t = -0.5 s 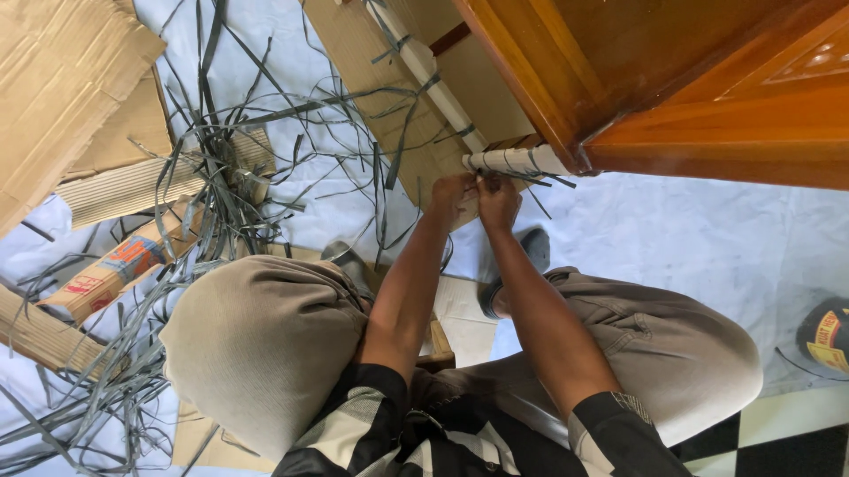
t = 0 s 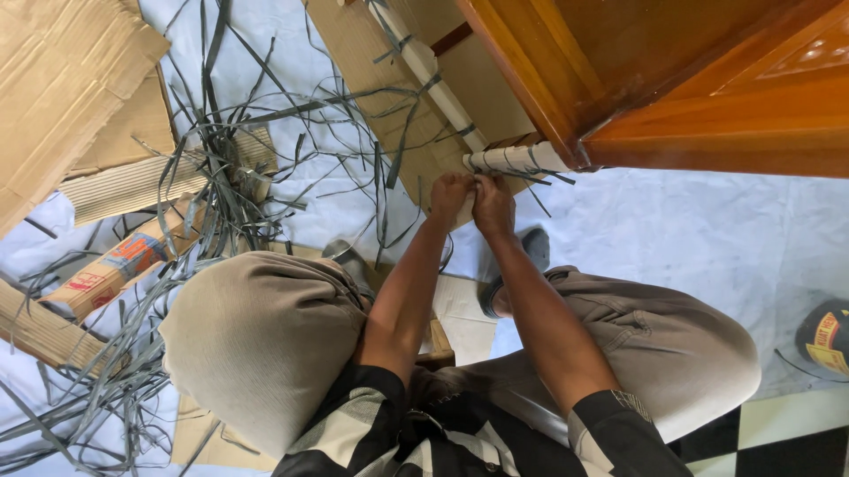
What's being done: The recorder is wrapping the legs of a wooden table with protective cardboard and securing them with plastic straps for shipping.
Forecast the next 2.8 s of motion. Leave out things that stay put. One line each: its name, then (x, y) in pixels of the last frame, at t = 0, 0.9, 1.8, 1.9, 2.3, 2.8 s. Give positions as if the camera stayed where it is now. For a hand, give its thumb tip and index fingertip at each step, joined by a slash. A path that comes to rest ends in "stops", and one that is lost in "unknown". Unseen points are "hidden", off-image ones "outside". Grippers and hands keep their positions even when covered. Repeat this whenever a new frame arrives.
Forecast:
dark plastic strap: (475, 175) (470, 172) (476, 168) (479, 172) (524, 217) hidden
left hand: (471, 179)/(469, 180) (465, 177)/(462, 175) (446, 158)/(446, 149) (436, 146)/(443, 140) (493, 147)/(504, 127) (691, 219)/(694, 172)
right hand: (479, 184)/(475, 178) (483, 185)/(490, 178) (497, 185)/(503, 183) (507, 183)/(511, 180) (576, 158)/(572, 166) (842, 103)/(817, 105)

